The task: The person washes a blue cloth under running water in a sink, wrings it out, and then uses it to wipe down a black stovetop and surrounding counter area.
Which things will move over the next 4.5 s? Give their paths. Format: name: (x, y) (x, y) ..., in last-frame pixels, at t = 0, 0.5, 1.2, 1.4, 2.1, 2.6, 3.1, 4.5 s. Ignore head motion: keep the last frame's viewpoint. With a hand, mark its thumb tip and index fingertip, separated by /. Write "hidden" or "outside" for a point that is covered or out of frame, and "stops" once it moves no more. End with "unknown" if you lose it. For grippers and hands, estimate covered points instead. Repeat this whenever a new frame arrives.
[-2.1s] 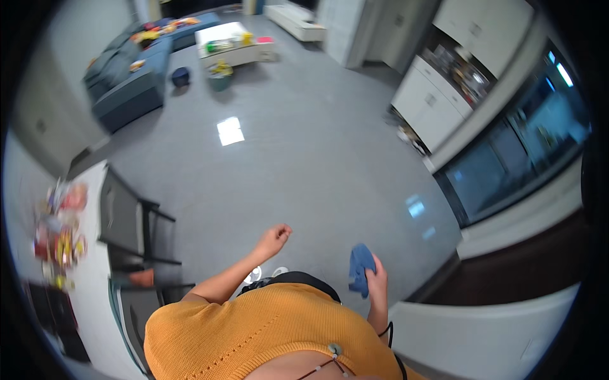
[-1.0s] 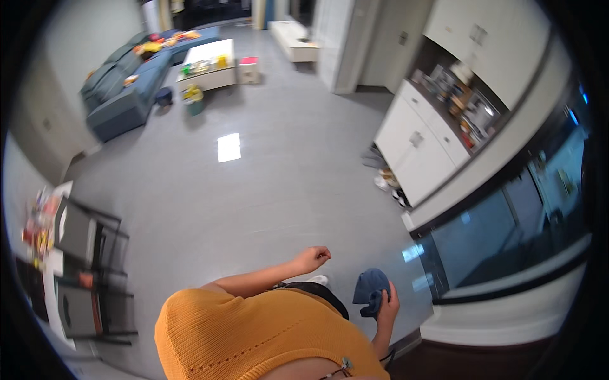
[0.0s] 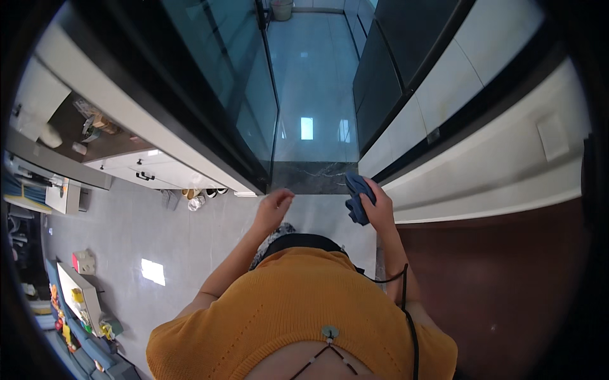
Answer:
blue cloth: (358, 197) (365, 112) (340, 28) (328, 16) outside outside outside outside
left hand: (289, 200)/(290, 197) (303, 86)/(305, 87) (307, 30)/(307, 31) (299, 22)/(299, 24) outside outside outside outside
right hand: (364, 194)/(366, 179) (370, 110)/(373, 102) (347, 25)/(344, 25) (338, 13)/(335, 13) outside outside outside (224, 2)/(220, 4)

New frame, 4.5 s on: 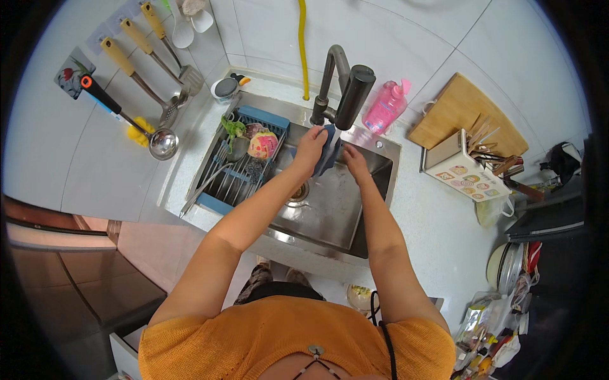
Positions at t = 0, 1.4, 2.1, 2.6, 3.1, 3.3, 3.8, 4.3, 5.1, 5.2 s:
blue cloth: (328, 150) (326, 163) (338, 177) (322, 167) (328, 163) (335, 158) (334, 161) (328, 158) (316, 170) (320, 169)
left hand: (326, 131)/(331, 132) (321, 148)/(329, 152) (331, 158)/(336, 163) (305, 126)/(307, 136) (322, 136)/(322, 137) (319, 134)/(323, 135) (299, 141)/(298, 152) (307, 149)/(322, 151) (315, 152)/(323, 160) (317, 154)/(326, 161)
right hand: (343, 152)/(345, 143) (315, 157)/(325, 153) (352, 144)/(356, 149) (351, 164)/(357, 161) (306, 188)/(328, 158) (319, 173)/(332, 155) (339, 162)/(343, 154) (336, 147)/(343, 145) (320, 159)/(320, 162) (330, 152)/(328, 157)

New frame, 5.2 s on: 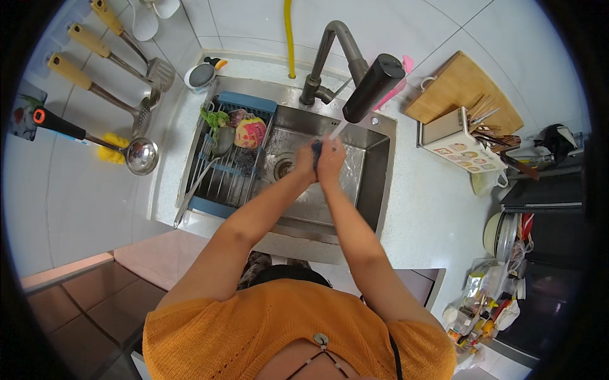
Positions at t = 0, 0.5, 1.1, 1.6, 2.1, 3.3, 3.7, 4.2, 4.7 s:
left hand: (312, 136)/(322, 143) (305, 120)/(313, 131) (308, 133)/(318, 138) (296, 121)/(311, 120) (314, 130)/(322, 134) (300, 130)/(310, 137) (307, 129)/(314, 137) (315, 130)/(321, 139) (314, 135)/(323, 140)
right hand: (327, 134)/(325, 139) (328, 152)/(323, 150) (337, 152)/(333, 137) (329, 152)/(338, 134) (330, 138)/(331, 136) (341, 140)/(339, 139) (336, 141)/(343, 135) (333, 139)/(332, 138) (334, 129)/(332, 134)

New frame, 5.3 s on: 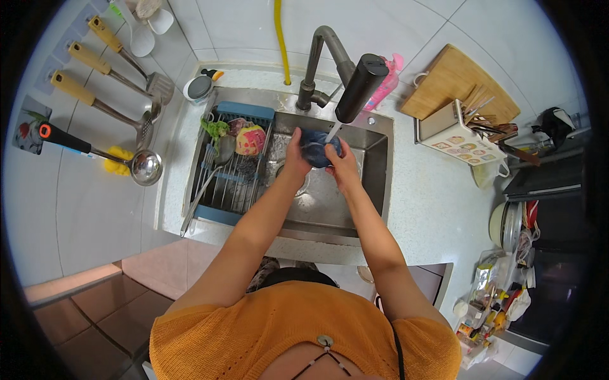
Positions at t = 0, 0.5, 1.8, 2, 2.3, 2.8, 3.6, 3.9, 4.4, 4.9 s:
blue cloth: (321, 149) (322, 148) (325, 150) (324, 149) (325, 146) (324, 153) (325, 151) (335, 151) (314, 152) (316, 150)
left hand: (296, 127)/(313, 128) (303, 131)/(313, 130) (310, 138)/(319, 140) (306, 128)/(318, 130) (313, 125)/(320, 132) (316, 132)/(322, 136) (317, 128)/(322, 134) (324, 130)/(329, 135) (301, 132)/(308, 134) (306, 129)/(312, 134)
right hand: (330, 143)/(331, 139) (340, 133)/(339, 131) (346, 125)/(337, 128) (348, 128)/(341, 128) (323, 147)/(329, 140) (341, 123)/(336, 127) (336, 130)/(331, 136) (350, 123)/(336, 133) (338, 92)/(335, 88) (338, 127)/(334, 103)

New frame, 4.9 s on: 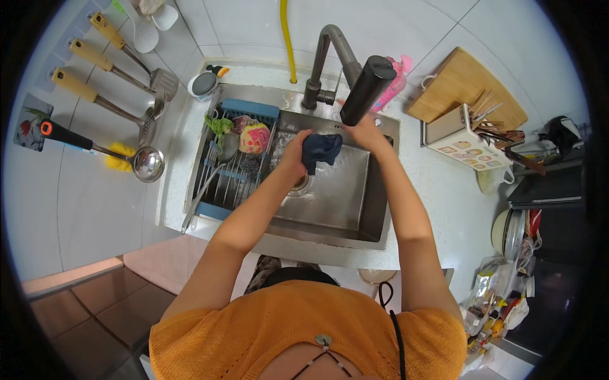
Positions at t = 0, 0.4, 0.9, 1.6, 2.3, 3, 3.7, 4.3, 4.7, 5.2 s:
blue cloth: (321, 150) (328, 162) (338, 167) (329, 186) (333, 189) (322, 167) (321, 201) (326, 187) (326, 188) (345, 190)
left hand: (311, 129)/(317, 134) (320, 136)/(328, 146) (330, 186)/(327, 138) (331, 182)/(336, 188) (318, 182)/(327, 173) (316, 178)/(315, 168) (319, 216)/(320, 209) (322, 168)/(325, 165) (325, 173)/(327, 170) (348, 177)/(345, 175)
right hand: (344, 128)/(341, 102) (343, 175)/(345, 142) (344, 158)/(344, 146) (356, 190)/(344, 170) (328, 200)/(329, 197) (353, 205)/(360, 179) (339, 194)/(338, 190) (315, 199)/(321, 200) (323, 202)/(326, 203) (349, 205)/(347, 205)

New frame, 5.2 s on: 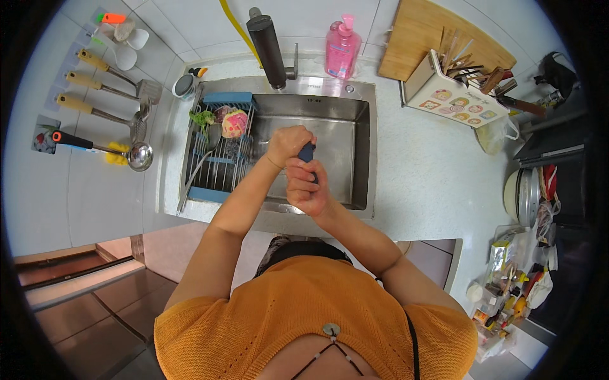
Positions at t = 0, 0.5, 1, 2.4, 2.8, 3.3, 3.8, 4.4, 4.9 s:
blue cloth: (306, 154) (325, 168) (304, 162) (393, 375) (426, 371) (424, 367) (426, 366) (426, 367) (441, 350)
black smartphone: hidden (457, 340) (457, 340) (457, 340) (457, 340) (459, 341) (458, 338) (448, 338) (462, 315)
left hand: (313, 143)/(310, 141) (313, 157)/(316, 153) (309, 145)/(314, 140) (408, 328)/(415, 320) (436, 337)/(452, 330) (443, 341)/(461, 331) (449, 336)/(464, 328) (437, 334)/(454, 325) (448, 312)/(466, 303)
right hand: (307, 165)/(306, 166) (322, 184)/(327, 188) (288, 186)/(290, 185) (397, 379)/(396, 378) (414, 368)/(423, 373) (413, 368)/(422, 367) (415, 368)/(424, 366) (413, 370)/(424, 369) (430, 350)/(441, 346)

